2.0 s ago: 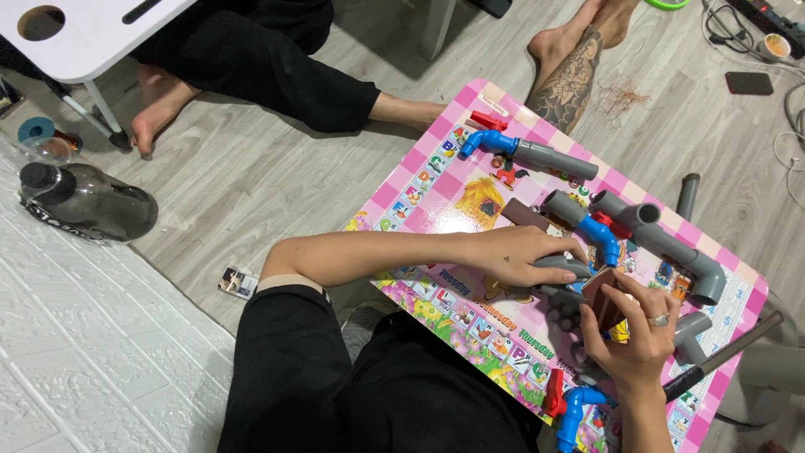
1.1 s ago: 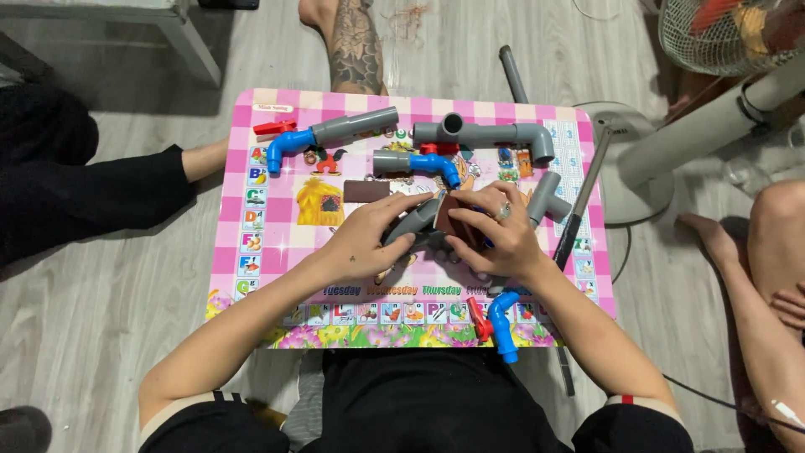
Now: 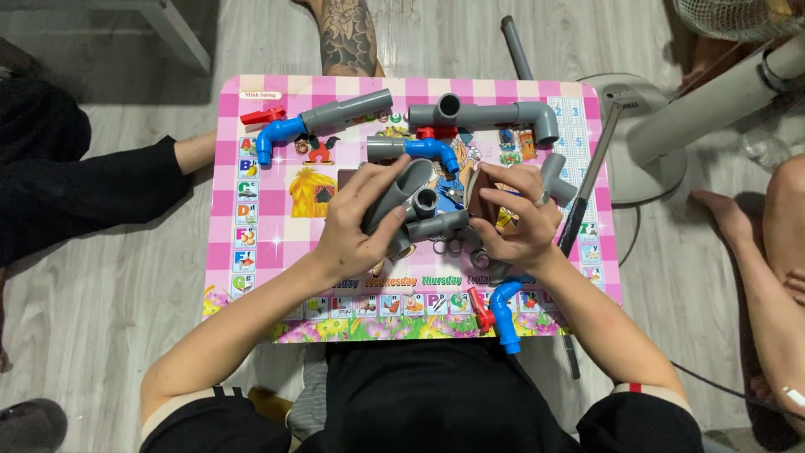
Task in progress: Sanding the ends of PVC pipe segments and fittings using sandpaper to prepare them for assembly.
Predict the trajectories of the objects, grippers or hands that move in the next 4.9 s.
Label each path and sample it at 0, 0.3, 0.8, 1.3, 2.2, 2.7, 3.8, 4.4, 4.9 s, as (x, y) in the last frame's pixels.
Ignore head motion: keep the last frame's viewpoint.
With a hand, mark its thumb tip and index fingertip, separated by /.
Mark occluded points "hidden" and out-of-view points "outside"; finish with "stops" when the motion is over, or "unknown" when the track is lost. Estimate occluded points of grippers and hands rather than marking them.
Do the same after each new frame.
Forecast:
short gray PVC pipe with notched end: (398, 195) (415, 206) (426, 216) (407, 206) (418, 219) stops
folded brown sandpaper: (478, 193) (459, 201) (464, 205) (472, 197) (450, 220) (455, 219) (472, 194) (459, 205) (455, 217)
left hand: (403, 206)/(409, 157) (421, 217)/(429, 174) (424, 224)/(436, 185) (414, 211)/(418, 170) (418, 223)/(429, 189) (426, 228)/(437, 191) (423, 228)/(431, 191) (424, 225)/(435, 192) (423, 226)/(438, 190)
right hand: (469, 218)/(476, 189) (455, 216)/(457, 195) (463, 220)/(459, 200) (474, 217)/(480, 192) (454, 223)/(449, 212) (458, 210)/(453, 208) (469, 207)/(471, 181) (458, 220)/(458, 193) (461, 224)/(447, 210)

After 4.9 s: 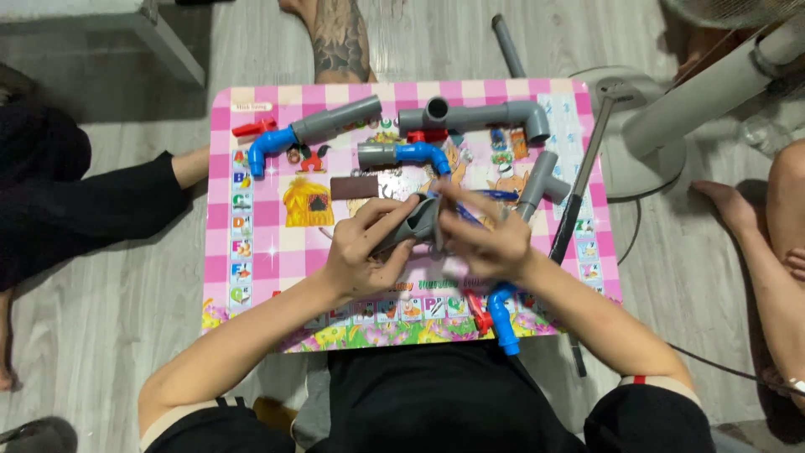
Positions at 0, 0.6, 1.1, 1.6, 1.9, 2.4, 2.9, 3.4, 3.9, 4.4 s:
folded brown sandpaper: (441, 223) (450, 191) (432, 201) (430, 201) (451, 199) (442, 204) (452, 205) (449, 187) (454, 211) (470, 195)
left hand: (410, 233)/(422, 197) (407, 232)/(413, 196) (410, 234)/(419, 198) (411, 237)/(417, 204) (405, 225)/(407, 187) (407, 236)/(415, 200) (398, 225)/(410, 197) (405, 231)/(421, 211) (397, 223)/(417, 203) (401, 219)/(419, 201)
right hand: (448, 230)/(433, 217) (455, 209)/(450, 194) (435, 223)/(427, 209) (431, 226)/(422, 212) (449, 216)/(451, 189) (440, 216)/(437, 197) (454, 229)/(453, 199) (451, 208)/(449, 188) (455, 236)/(452, 210) (462, 202)/(465, 179)

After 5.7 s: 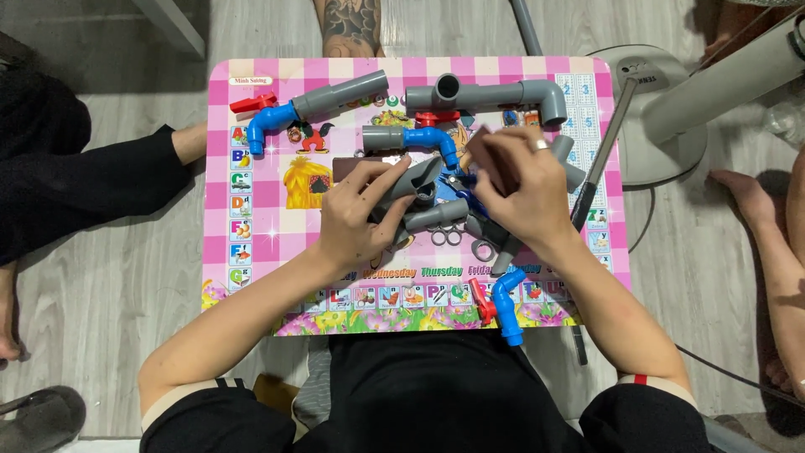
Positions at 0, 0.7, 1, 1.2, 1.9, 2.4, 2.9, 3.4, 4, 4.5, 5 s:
short gray PVC pipe with notched end: (405, 185) (415, 212) (423, 209) (424, 213) (415, 210) (422, 211) (420, 209) (408, 208) (419, 212) (422, 211) (413, 198)
folded brown sandpaper: (488, 161) (448, 201) (457, 200) (452, 194) (452, 206) (457, 199) (456, 201) (454, 223) (457, 216) (458, 212) (451, 193)
left hand: (412, 192)/(412, 158) (424, 218)/(423, 192) (416, 206)/(412, 177) (418, 213)/(417, 186) (420, 220)/(422, 193) (423, 223)/(431, 193) (423, 218)/(428, 191) (411, 215)/(418, 187) (419, 222)/(427, 195) (420, 219)/(425, 194) (419, 204)/(422, 172)
right hand: (479, 172)/(484, 139) (461, 210)/(431, 183) (470, 208)/(433, 180) (471, 202)/(435, 177) (466, 218)/(437, 197) (485, 199)/(442, 177) (483, 210)/(440, 184) (472, 231)/(437, 209) (467, 217)/(437, 196) (482, 218)/(440, 191) (466, 240)/(443, 184)

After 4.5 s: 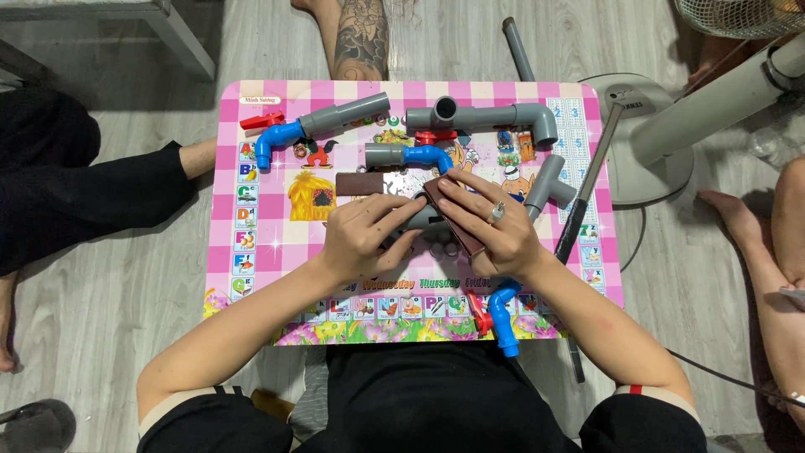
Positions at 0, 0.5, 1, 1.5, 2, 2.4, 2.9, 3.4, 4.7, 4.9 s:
short gray PVC pipe with notched end: (419, 219) (410, 206) (413, 213) (409, 204) (413, 210) (414, 214) (414, 219) (412, 201) (408, 215) (405, 214)
folded brown sandpaper: (453, 219) (446, 201) (453, 220) (446, 225) (450, 213) (450, 225) (452, 226) (475, 196) (441, 232) (439, 228)
left hand: (417, 227)/(422, 203) (417, 212)/(419, 182) (420, 213)/(424, 191) (411, 206)/(417, 183) (412, 212)/(421, 187) (416, 219)/(421, 195) (416, 225)/(425, 199) (405, 205)/(417, 180) (410, 218)/(420, 193) (409, 218)/(418, 191)
right hand: (476, 224)/(435, 199) (460, 245)/(439, 193) (440, 262)/(445, 209) (444, 266)/(440, 218) (446, 256)/(445, 214) (450, 271)/(441, 222) (448, 270)/(441, 226) (456, 230)/(481, 184) (436, 270)/(436, 233) (434, 263)/(435, 231)

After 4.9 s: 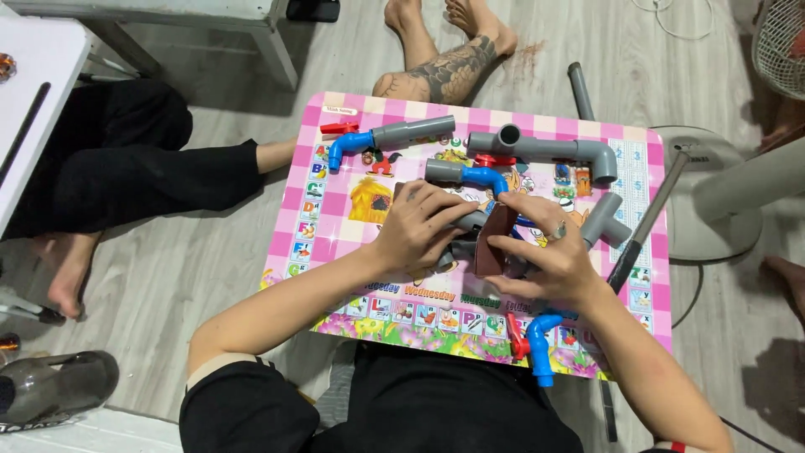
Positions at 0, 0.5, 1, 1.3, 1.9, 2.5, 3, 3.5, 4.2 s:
short gray PVC pipe with notched end: (463, 221) (464, 235) (463, 225) (461, 221) (465, 228) (474, 234) (474, 229) (472, 213) (468, 209)
folded brown sandpaper: (494, 239) (499, 237) (491, 251) (486, 250) (493, 245) (515, 223) (510, 231) (507, 231) (524, 217)
left hand: (465, 226)/(478, 202) (470, 236)/(483, 218) (469, 232)/(478, 215) (467, 232)/(476, 214) (467, 233)/(478, 215) (464, 238)/(482, 219) (468, 231)/(486, 213) (472, 218)/(483, 193) (460, 217)/(468, 180)
right hand: (485, 272)/(490, 241) (481, 274)/(498, 228) (483, 272)/(498, 222) (486, 273)/(500, 222) (484, 278)/(498, 228) (491, 272)/(503, 217) (491, 271)/(501, 216) (492, 273)/(509, 224) (499, 259)/(527, 210)

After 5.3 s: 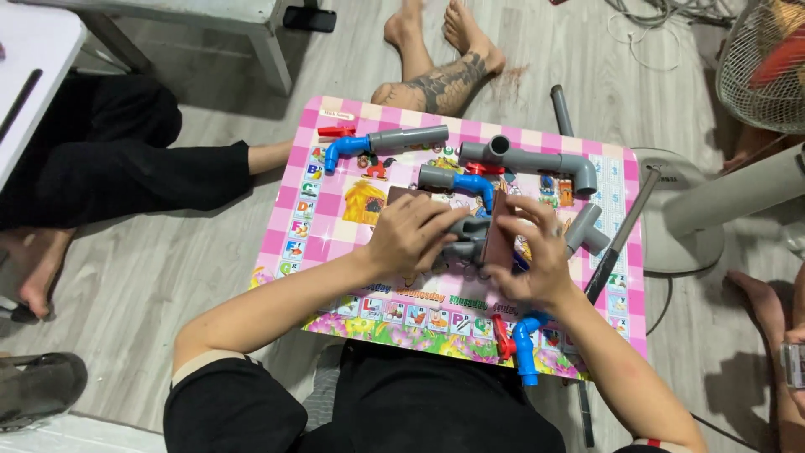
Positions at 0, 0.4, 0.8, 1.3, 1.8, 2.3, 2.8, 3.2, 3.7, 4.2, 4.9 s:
short gray PVC pipe with notched end: (460, 228) (463, 229) (461, 228) (468, 226) (469, 229) (475, 237) (464, 225) (470, 221) (465, 220) (469, 228) (470, 230)
folded brown sandpaper: (498, 232) (506, 248) (512, 245) (511, 247) (507, 244) (515, 226) (504, 244) (532, 226) (513, 236) (510, 235) (517, 250)
right hand: (487, 269)/(501, 215) (491, 288)/(507, 231) (499, 291)/(522, 240) (495, 295)/(516, 239) (490, 284)/(510, 230) (502, 266)/(514, 216) (484, 286)/(507, 234) (507, 274)/(534, 215) (496, 281)/(514, 221) (499, 279)/(512, 221) (504, 291)/(513, 237)

